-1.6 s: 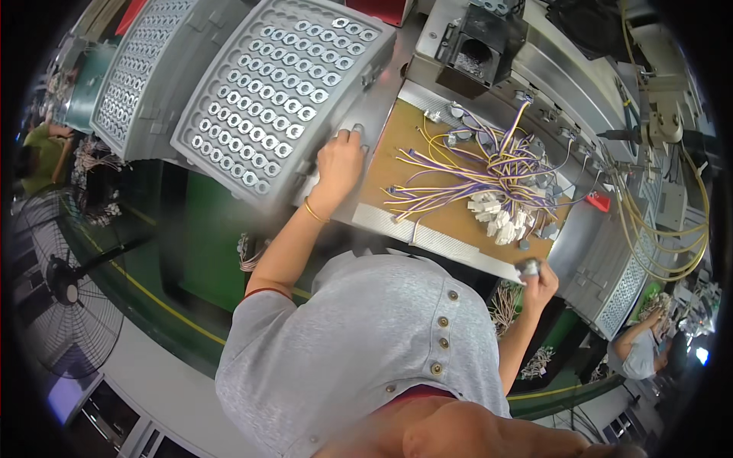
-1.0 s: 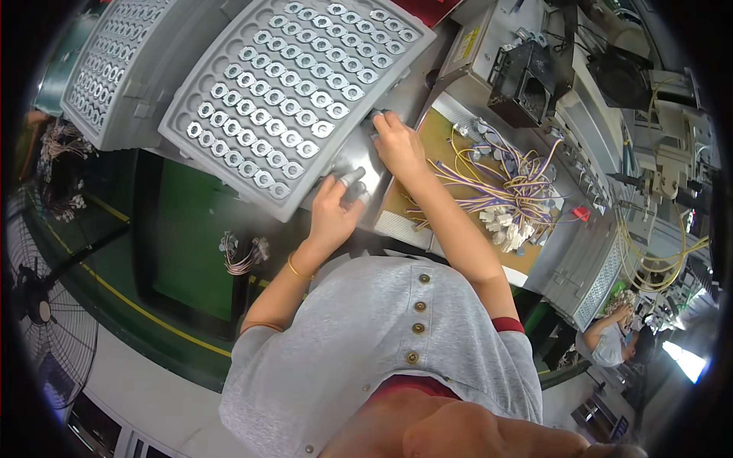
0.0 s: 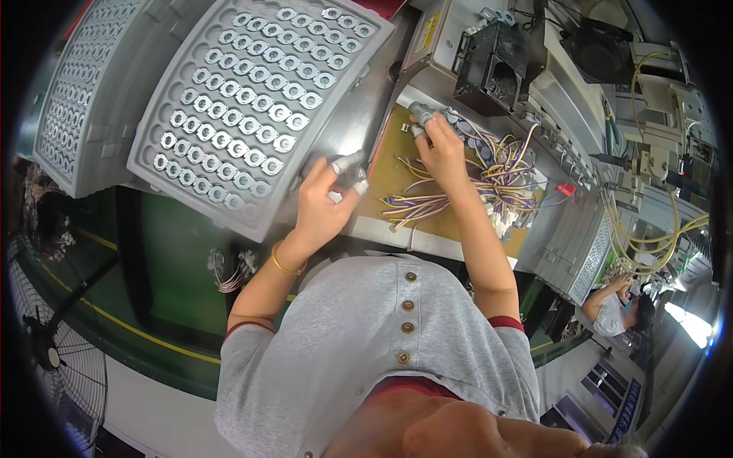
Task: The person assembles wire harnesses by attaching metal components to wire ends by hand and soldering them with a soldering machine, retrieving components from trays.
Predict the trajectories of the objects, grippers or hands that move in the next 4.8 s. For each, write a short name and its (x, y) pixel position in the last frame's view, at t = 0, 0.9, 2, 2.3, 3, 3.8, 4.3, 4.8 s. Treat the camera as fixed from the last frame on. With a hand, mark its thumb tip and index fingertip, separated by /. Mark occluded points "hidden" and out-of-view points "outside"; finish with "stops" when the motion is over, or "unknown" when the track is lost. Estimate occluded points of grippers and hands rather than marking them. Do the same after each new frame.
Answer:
small round metal motor: (348, 179) (400, 178) (458, 234) (417, 193) (401, 168) (383, 179) (426, 222) (452, 202)
purple and yellow wire harness: hidden hidden hidden hidden hidden (454, 210) (452, 219) (480, 210)
left hand: (361, 184)/(360, 155) (410, 194)/(405, 151) (452, 241)/(461, 217) (409, 196)/(414, 172) (401, 175)/(402, 152) (384, 187)/(386, 165) (430, 225)/(439, 209) (451, 216)/(455, 182)
right hand: (420, 134)/(417, 121) (431, 198)/(438, 173) (473, 243)/(474, 202) (463, 214)/(466, 190) (461, 183)/(467, 167) (463, 217)/(461, 205) (448, 230)/(451, 215) (471, 222)/(472, 213)

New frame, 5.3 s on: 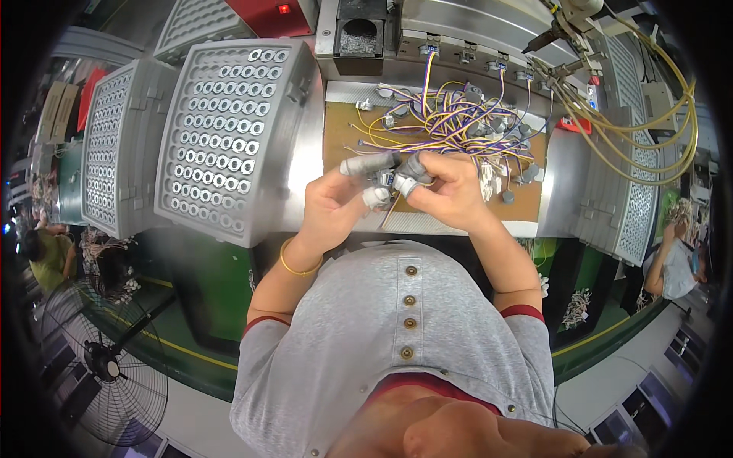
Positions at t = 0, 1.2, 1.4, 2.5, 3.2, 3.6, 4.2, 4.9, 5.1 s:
small round metal motor: (384, 180) (563, 139) (561, 134) hidden hidden hidden hidden hidden hidden
small round metal motor: (255, 55) (255, 55) (255, 55) (255, 55) (255, 55) (255, 55) (256, 58) (364, 123) (371, 128)
purple and yellow wire harness: (418, 172) (530, 155) (532, 154) (529, 141) stops
purple and yellow wire harness: hidden hidden hidden hidden hidden (403, 154) (406, 116) (404, 126) (406, 130)
left hand: (383, 196)/(385, 156) (414, 174)/(421, 165) (409, 182)/(409, 180) (369, 148)/(381, 141) (359, 134)/(365, 119) (331, 127)/(338, 113) (252, 60)/(238, 58) (365, 139)/(364, 107) (370, 146)/(371, 113)
right hand: (409, 188)/(413, 181) (567, 140)/(563, 130) (579, 128)/(570, 131) (589, 112)/(599, 103) (430, 205)/(431, 196) (402, 163)/(409, 161) (399, 113)/(401, 118) (390, 131)/(392, 126) (396, 135)/(399, 133)

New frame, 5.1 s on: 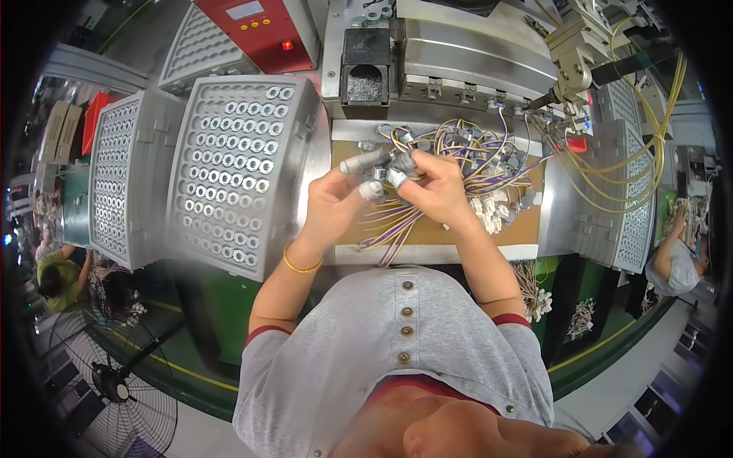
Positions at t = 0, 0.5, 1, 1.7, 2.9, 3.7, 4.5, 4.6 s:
small round metal motor: (378, 173) (382, 164) (440, 105) (431, 92) stops
small round metal motor: (230, 108) (230, 108) (230, 108) (230, 108) (270, 112) (392, 169) (397, 162) (403, 163)
purple and yellow wire harness: (412, 177) (412, 176) (439, 159) (433, 127) stops
purple and yellow wire harness: hidden hidden hidden hidden (416, 167) (430, 177) stops
left hand: (377, 189)/(378, 156) (368, 161)/(381, 149) (409, 205)/(416, 193) (345, 193)/(356, 179) (272, 119)/(271, 101) (389, 185)/(391, 152) (385, 169)/(396, 150) (389, 170)/(401, 149)
right hand: (401, 177)/(404, 175) (396, 167)/(389, 157) (449, 112)/(446, 116) (425, 140)/(441, 139) (405, 165)/(405, 162) (416, 176)/(417, 169) (409, 178)/(404, 167) (410, 180)/(403, 169)

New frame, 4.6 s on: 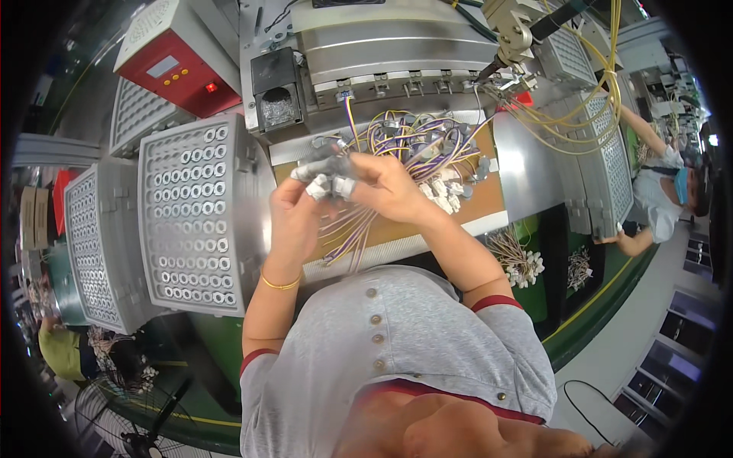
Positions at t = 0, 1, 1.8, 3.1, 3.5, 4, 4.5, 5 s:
small round metal motor: (329, 174) (378, 90) stops
small round metal motor: (186, 157) (186, 157) (186, 157) (181, 164) (250, 182) (345, 189) (362, 195) (440, 125)
purple and yellow wire harness: (364, 181) (381, 128) stops
purple and yellow wire harness: hidden hidden hidden (389, 198) (372, 185) (385, 187) (393, 195) (426, 162)
left hand: (322, 184)/(329, 160) (310, 195)/(323, 171) (324, 266)/(320, 242) (181, 164)/(168, 168) (249, 181)/(242, 162) (348, 203)/(341, 172) (357, 204)/(355, 179) (379, 205)/(373, 181)
right hand: (345, 187)/(337, 178) (365, 210)/(367, 199) (340, 318)/(350, 301) (373, 206)/(379, 194) (363, 194)/(363, 185) (370, 188)/(377, 189) (370, 199)/(382, 200) (430, 134)/(424, 127)

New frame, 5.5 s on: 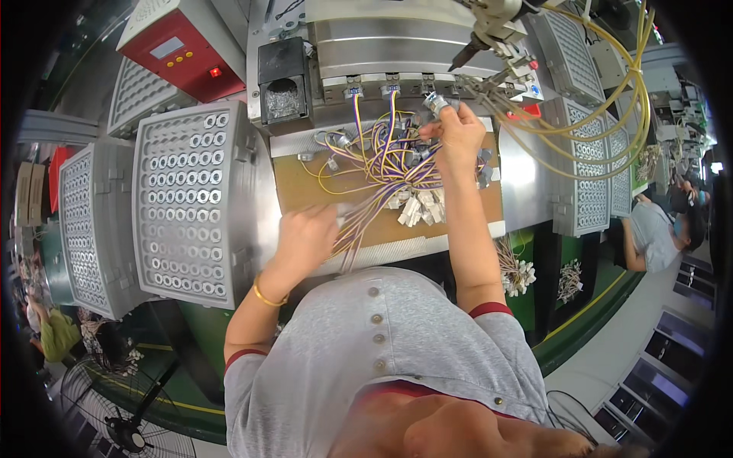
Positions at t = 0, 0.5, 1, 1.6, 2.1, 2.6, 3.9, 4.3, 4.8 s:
small round metal motor: (432, 101) hidden hidden (413, 86) stops
small round metal motor: (196, 141) (196, 141) (191, 141) (322, 188) (339, 188) (471, 115) hidden hidden hidden
purple and yellow wire harness: (426, 155) hidden hidden (415, 124) stops
purple and yellow wire harness: hidden hidden (369, 200) (364, 187) (374, 193) (454, 162) hidden hidden hidden
purple and yellow wire harness: hidden hidden hidden hidden hidden hidden (339, 205) (356, 190) (374, 208)
left hand: (332, 219)/(344, 208) (295, 214)/(300, 193) (193, 139)/(182, 140) (325, 205)/(320, 168) (332, 195)/(336, 175) (368, 207)/(371, 194) (310, 220)/(306, 197) (302, 217)/(300, 200) (212, 137)/(199, 140)
right hand: (442, 106)/(435, 107) (390, 167)/(388, 157) (352, 204)/(344, 198) (349, 189)/(353, 186) (355, 199)/(355, 195) (474, 124)/(472, 128) (343, 207)/(333, 193) (351, 198)/(342, 183) (363, 211)/(354, 200)

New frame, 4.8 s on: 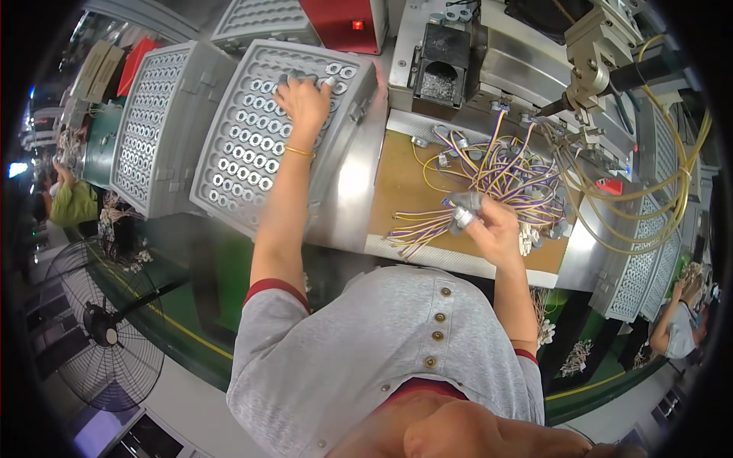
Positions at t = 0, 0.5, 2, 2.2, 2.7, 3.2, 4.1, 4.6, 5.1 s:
small round metal motor: (322, 85) (434, 183) (491, 231) (593, 184) (590, 160) hidden hidden hidden hidden
small round metal motor: (333, 69) (333, 69) (333, 69) (333, 69) (333, 69) (333, 69) (322, 64) (442, 179) (455, 196)
purple and yellow wire harness: (472, 218) (471, 200) (503, 235) (556, 210) (554, 189) hidden hidden hidden hidden
purple and yellow wire harness: hidden hidden hidden hidden hidden hidden (457, 208) (476, 197) (482, 208)
left hand: (328, 85)/(313, 82) (428, 191)/(433, 161) (470, 217)/(469, 215) (467, 216)/(473, 209) (463, 211)/(468, 200) (423, 206)/(435, 199) (327, 72)/(318, 62) (440, 193)/(445, 160) (451, 206)/(461, 179)
right hand: (462, 216)/(456, 203) (462, 199)/(463, 197) (486, 228)/(499, 223) (590, 193)/(589, 192) (594, 164)/(585, 163) (594, 199)/(592, 194) (446, 207)/(453, 206) (464, 196)/(465, 194) (466, 206)/(469, 206)

